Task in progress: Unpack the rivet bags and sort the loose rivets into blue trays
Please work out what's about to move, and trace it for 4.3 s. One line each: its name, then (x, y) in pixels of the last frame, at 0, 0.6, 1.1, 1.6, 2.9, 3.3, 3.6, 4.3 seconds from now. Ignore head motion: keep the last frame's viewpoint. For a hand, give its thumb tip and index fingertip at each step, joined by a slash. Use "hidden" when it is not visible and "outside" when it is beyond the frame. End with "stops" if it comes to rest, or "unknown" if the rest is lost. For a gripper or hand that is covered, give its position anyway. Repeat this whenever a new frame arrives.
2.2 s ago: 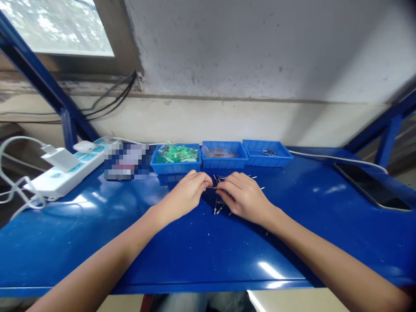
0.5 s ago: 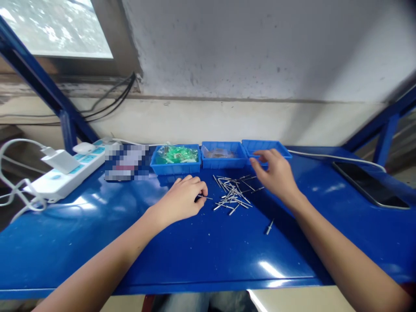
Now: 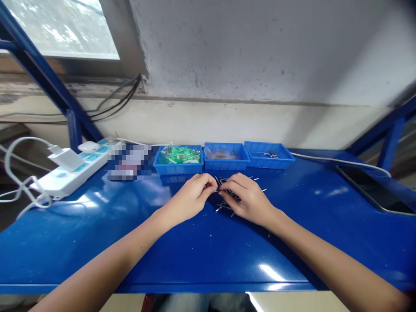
silver rivet: (218, 188) (219, 185) (220, 185) (263, 148) hidden hidden hidden hidden
silver rivet: hidden hidden hidden (221, 207) (220, 184) (227, 179) (266, 154) hidden
left hand: (212, 187)/(215, 190) (215, 186)/(215, 190) (215, 184)/(214, 188) (218, 208)/(213, 208) (214, 183)/(216, 186) (221, 191)/(220, 194) (225, 211)/(223, 212) (216, 185)/(217, 188)
right hand: (223, 194)/(221, 192) (226, 189)/(225, 188) (226, 189)/(225, 187) (268, 152)/(269, 149) (226, 188)/(226, 189) (236, 179)/(237, 181) (267, 155)/(274, 149) (227, 189)/(226, 188)

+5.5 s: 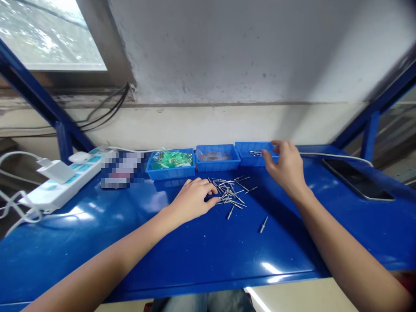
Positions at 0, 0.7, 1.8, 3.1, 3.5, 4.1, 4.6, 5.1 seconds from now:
silver rivet: hidden (211, 189) (217, 184) (213, 185) (213, 187) (215, 186) (252, 150) hidden
left hand: (219, 198)/(217, 196) (206, 187)/(208, 191) (210, 184)/(212, 191) (207, 185)/(210, 185) (206, 185)/(209, 190) (207, 186)/(207, 192) (211, 188)/(212, 188) (208, 186)/(209, 190)
right hand: (263, 150)/(267, 143) (219, 190)/(219, 190) (224, 179)/(224, 181) (221, 189)/(219, 189) (220, 188)/(218, 187) (220, 188)/(220, 187) (258, 151)/(265, 145) (219, 189)/(218, 186)

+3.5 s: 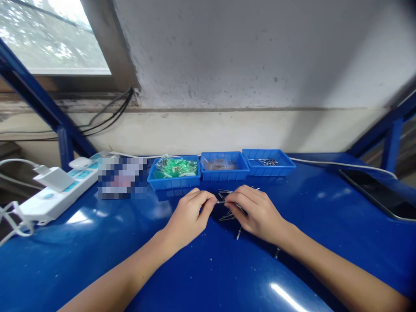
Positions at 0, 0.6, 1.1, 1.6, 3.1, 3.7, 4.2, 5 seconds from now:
pile of silver rivets: (228, 209) (228, 209) (228, 209) (228, 209) (228, 209) (228, 209) (242, 206) (218, 212)
silver rivet: (220, 202) (222, 201) (263, 160) hidden hidden hidden hidden hidden
left hand: (212, 200)/(215, 205) (213, 201)/(214, 208) (217, 201)/(219, 200) (214, 200)/(215, 204) (214, 198)/(215, 204) (215, 200)/(217, 205) (245, 212)/(241, 188) (209, 212)/(217, 206)
right hand: (229, 204)/(226, 203) (229, 204)/(228, 202) (270, 161)/(277, 155) (227, 205)/(225, 200) (231, 203)/(230, 200) (231, 207)/(228, 202) (278, 166)/(275, 153) (223, 219)/(215, 205)

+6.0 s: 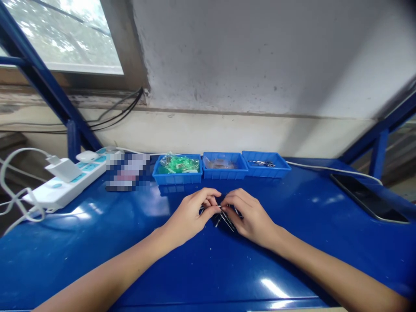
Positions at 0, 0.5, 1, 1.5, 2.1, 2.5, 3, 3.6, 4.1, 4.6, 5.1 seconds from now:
silver rivet: hidden hidden hidden hidden (200, 222) (218, 215) (220, 209) (277, 152) hidden hidden hidden
left hand: (216, 206)/(220, 197) (212, 200)/(215, 196) (215, 203)/(215, 209) (213, 201)/(214, 209) (193, 217)/(191, 224) (207, 211)/(212, 218) (210, 208)/(210, 212) (199, 203)/(195, 205) (199, 204)/(199, 205) (217, 216)/(218, 205) (215, 212)/(213, 216)
right hand: (227, 208)/(223, 208) (226, 206)/(222, 205) (228, 207)/(224, 203) (229, 210)/(225, 207) (252, 178)/(252, 169) (225, 219)/(222, 214) (229, 211)/(227, 208) (280, 163)/(285, 156) (236, 196)/(234, 183) (229, 215)/(225, 213) (229, 217)/(225, 211)

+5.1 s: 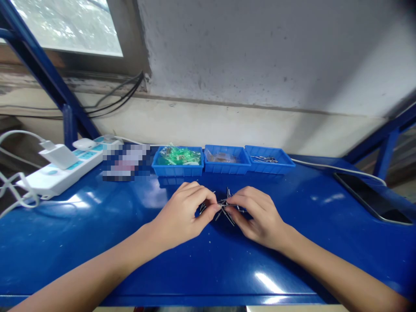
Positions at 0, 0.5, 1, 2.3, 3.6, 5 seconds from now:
silver rivet: (222, 204) (223, 205) (275, 161) hidden hidden hidden
silver rivet: hidden hidden (197, 195) (221, 204) (219, 205) hidden
left hand: (216, 205)/(213, 209) (216, 204)/(215, 211) (191, 191)/(194, 192) (216, 200)/(214, 210) (215, 204)/(214, 204) (190, 202)/(188, 199)
right hand: (230, 211)/(227, 205) (230, 211)/(227, 207) (272, 162)/(277, 155) (228, 209)/(225, 204) (228, 208)/(225, 205) (270, 163)/(282, 150)

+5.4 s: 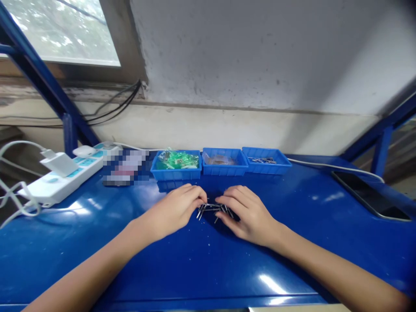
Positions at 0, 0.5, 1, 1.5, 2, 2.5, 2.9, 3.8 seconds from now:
silver rivet: (210, 205) (221, 206) (259, 160) hidden hidden hidden hidden hidden
silver rivet: hidden hidden hidden (217, 202) (219, 203) (219, 204) (256, 170) hidden
left hand: (199, 200)/(203, 205) (212, 204)/(211, 209) (200, 196)/(202, 196) (208, 199)/(210, 205) (211, 202)/(211, 204) (212, 201)/(211, 204) (209, 208)/(198, 211) (197, 204)/(196, 209)
right hand: (221, 213)/(217, 202) (226, 211)/(224, 204) (266, 168)/(266, 164) (226, 206)/(221, 198) (227, 204)/(226, 204) (226, 208)/(226, 205) (260, 175)/(258, 175) (227, 204)/(224, 194)

